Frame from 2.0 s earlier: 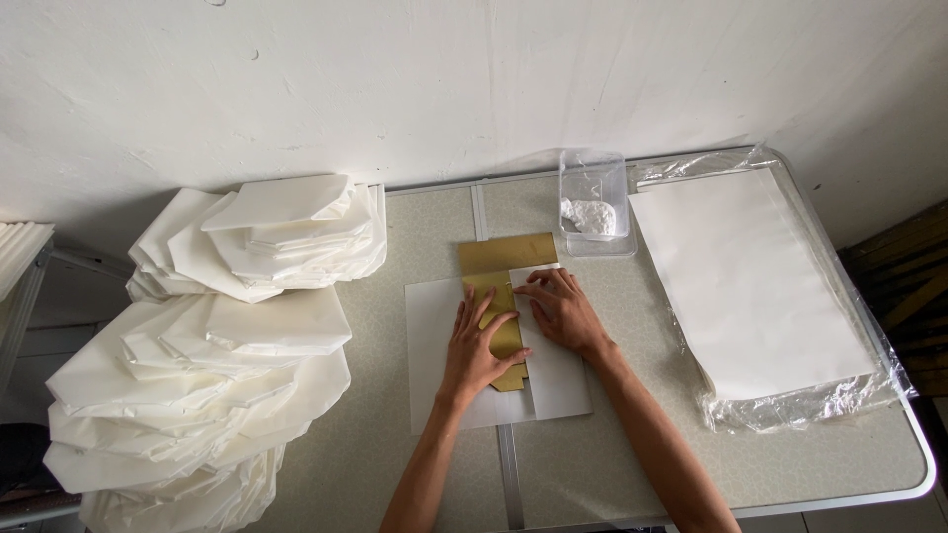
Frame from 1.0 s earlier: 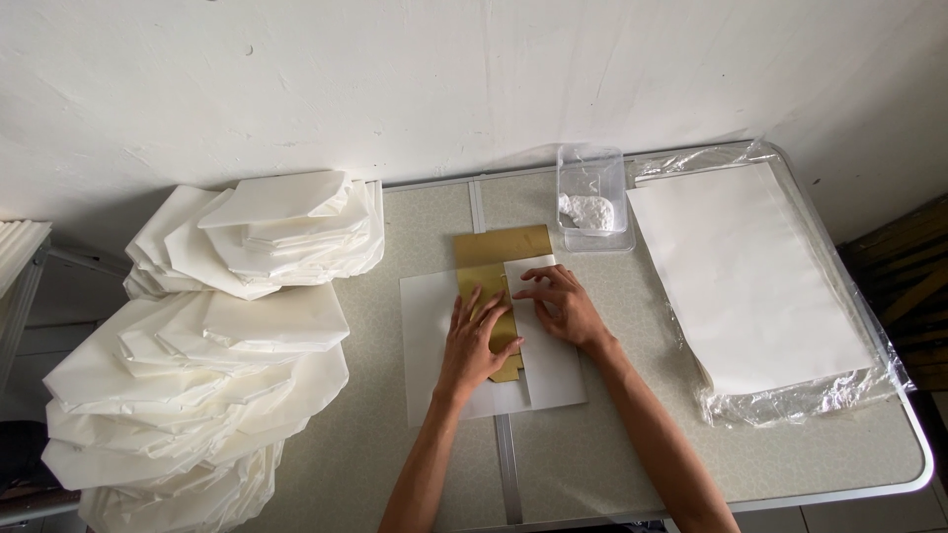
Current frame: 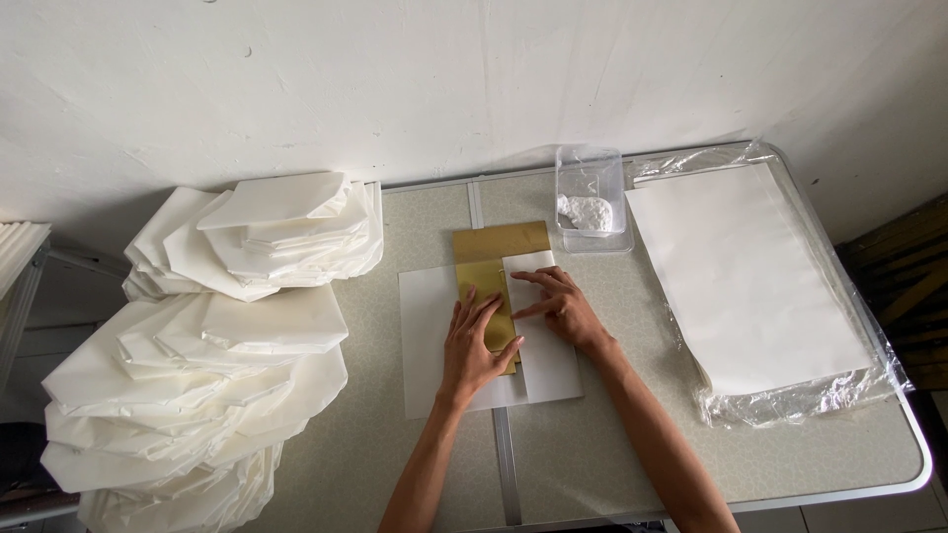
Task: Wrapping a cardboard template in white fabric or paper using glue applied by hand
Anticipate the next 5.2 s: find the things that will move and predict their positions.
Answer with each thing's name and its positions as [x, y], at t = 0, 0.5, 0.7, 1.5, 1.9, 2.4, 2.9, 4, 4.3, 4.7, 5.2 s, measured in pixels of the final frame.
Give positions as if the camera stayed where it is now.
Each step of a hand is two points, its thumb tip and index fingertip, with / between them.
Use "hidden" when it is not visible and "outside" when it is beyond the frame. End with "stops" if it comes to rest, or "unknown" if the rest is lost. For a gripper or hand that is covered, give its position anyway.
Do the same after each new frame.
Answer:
right hand: [543, 294]/[513, 316] [547, 305]/[515, 323] [544, 292]/[511, 283] [515, 301]/[507, 286] [509, 281]/[506, 262] [518, 317]/[516, 289] [521, 331]/[515, 310] [568, 244]/[589, 219] [532, 302]/[525, 284] [534, 313]/[517, 311] [535, 314]/[515, 315]

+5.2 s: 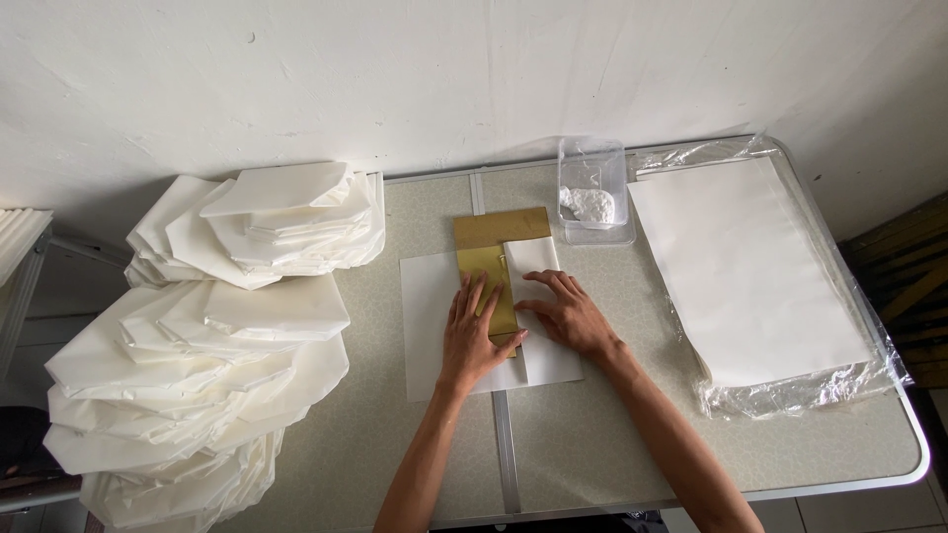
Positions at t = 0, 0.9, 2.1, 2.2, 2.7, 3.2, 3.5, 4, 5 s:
left hand: [530, 334]/[502, 286] [530, 338]/[502, 286] [530, 338]/[495, 287] [530, 340]/[497, 288] [528, 339]/[498, 286] [536, 356]/[498, 287] [498, 310]/[497, 282] stops
right hand: [536, 305]/[516, 306] [554, 302]/[521, 320] [582, 242]/[601, 216] [581, 238]/[591, 208] [532, 318]/[517, 308] [526, 326]/[515, 311] [521, 340]/[515, 328] [523, 338]/[516, 326] [534, 344]/[521, 331]

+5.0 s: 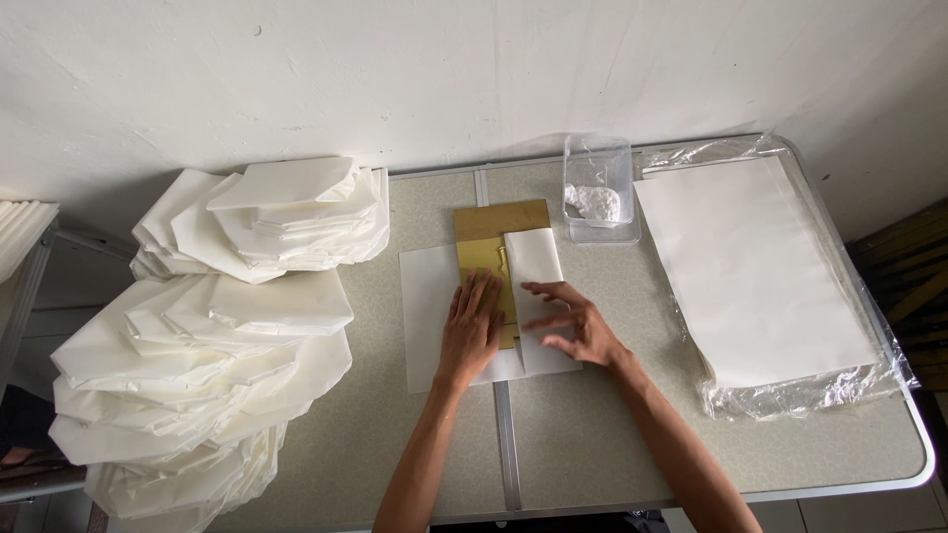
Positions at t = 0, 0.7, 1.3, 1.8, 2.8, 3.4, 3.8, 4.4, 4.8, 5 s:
gold cardboard template: [507, 274] [506, 273] [507, 274] [507, 273] [507, 273] [508, 259] [506, 247] stops
white wrapping paper sheet: [490, 308] [490, 308] [490, 309] [489, 308] [492, 307] [489, 291] [489, 281] stops
left hand: [503, 312]/[501, 282] [501, 312]/[502, 280] [500, 312]/[501, 280] [500, 311]/[502, 281] [516, 355]/[511, 296] [514, 331]/[504, 298] [511, 318]/[502, 292] stops
right hand: [537, 343]/[524, 329] [523, 265]/[512, 240] [515, 275]/[504, 246] [510, 281]/[506, 249] [596, 234]/[618, 218] [592, 240]/[607, 217] [568, 261]/[565, 241] [538, 321]/[521, 311] [553, 315]/[521, 335] [540, 320]/[517, 312]

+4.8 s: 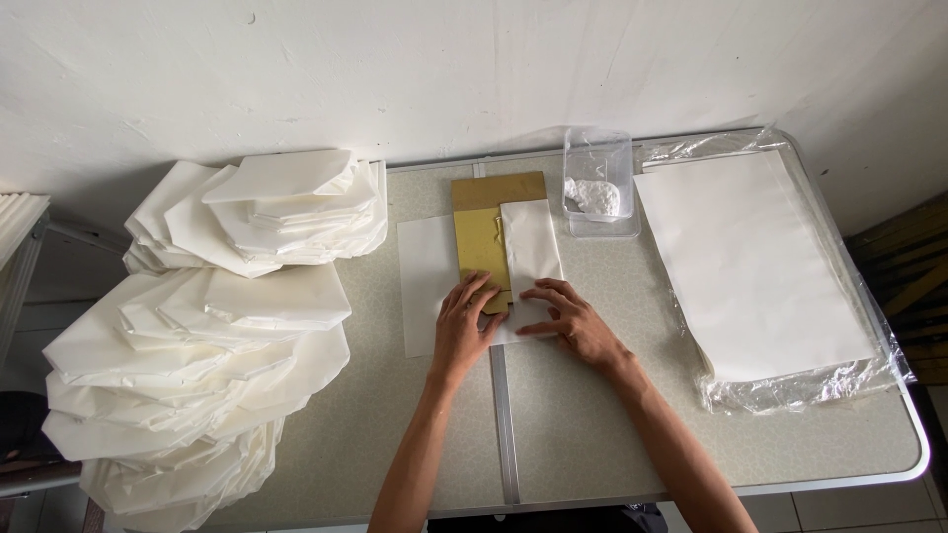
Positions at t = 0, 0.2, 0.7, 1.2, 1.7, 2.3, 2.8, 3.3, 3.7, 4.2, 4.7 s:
gold cardboard template: [504, 241] [504, 241] [505, 243] [500, 250] [504, 264] [498, 273] [500, 271] [500, 268] [501, 262] stops
white wrapping paper sheet: [486, 275] [486, 275] [487, 277] [485, 289] [487, 304] [479, 307] [480, 306] [479, 303] [482, 300] stops
left hand: [507, 313]/[499, 289] [508, 312]/[499, 290] [505, 310]/[498, 292] [507, 275]/[506, 271] [537, 229]/[531, 221] [534, 243]/[534, 214] [538, 240]/[533, 211] [536, 237]/[524, 206] [535, 229]/[518, 199] stops
right hand: [551, 310]/[518, 330] [538, 316]/[515, 307] [544, 316]/[522, 304] [547, 312]/[526, 299] [549, 320]/[527, 302] [541, 252]/[561, 232] [552, 322]/[572, 292] [563, 358]/[572, 319] [570, 361]/[569, 325] [587, 228]/[610, 191] [585, 230]/[608, 198]

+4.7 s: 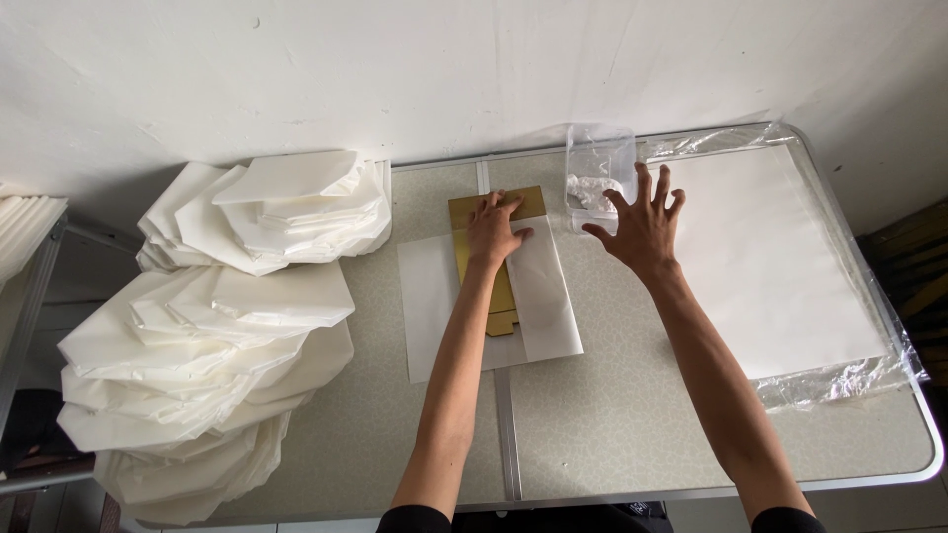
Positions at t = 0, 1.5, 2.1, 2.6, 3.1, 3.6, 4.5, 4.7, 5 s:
white wrapping paper sheet: [489, 298] [489, 298] [489, 298] [488, 299] [489, 299] [489, 299] [491, 300] [499, 300] [508, 296]
left hand: [532, 233]/[521, 199] [533, 231]/[522, 198] [533, 232]/[523, 199] [533, 231]/[523, 198] [532, 231]/[522, 199] [533, 231]/[522, 199] [437, 293]/[407, 279] [441, 300]/[423, 282] [467, 300]/[444, 235]
right hand: [586, 229]/[609, 197] [538, 343]/[530, 338] [537, 368]/[531, 365] [534, 353]/[523, 339] [546, 370]/[529, 351] [537, 381]/[530, 371] [533, 287]/[524, 246] stops

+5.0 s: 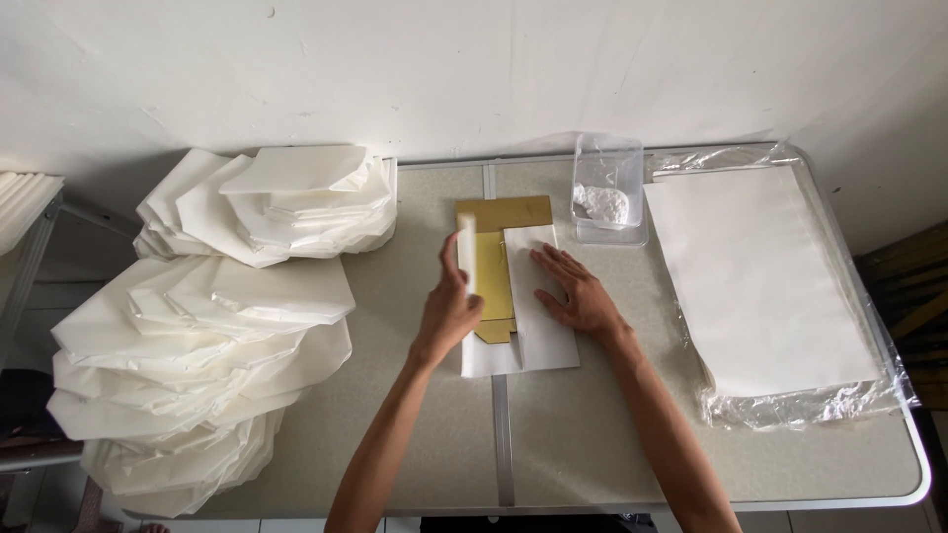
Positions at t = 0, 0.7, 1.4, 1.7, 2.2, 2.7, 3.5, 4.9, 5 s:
left hand: [472, 303]/[452, 236] [516, 295]/[511, 257] [513, 291]/[509, 255] [513, 294]/[506, 256] [512, 293]/[503, 260] [527, 330]/[522, 275] [523, 353]/[506, 279] [478, 212]/[477, 211] [472, 212]/[477, 214]
right hand: [538, 294]/[534, 252] [536, 293]/[532, 255] [535, 294]/[532, 256] [533, 294]/[531, 255] [533, 295]/[531, 257] [522, 365]/[508, 306] [527, 373]/[516, 302] [532, 345]/[523, 294] [530, 353]/[523, 295]

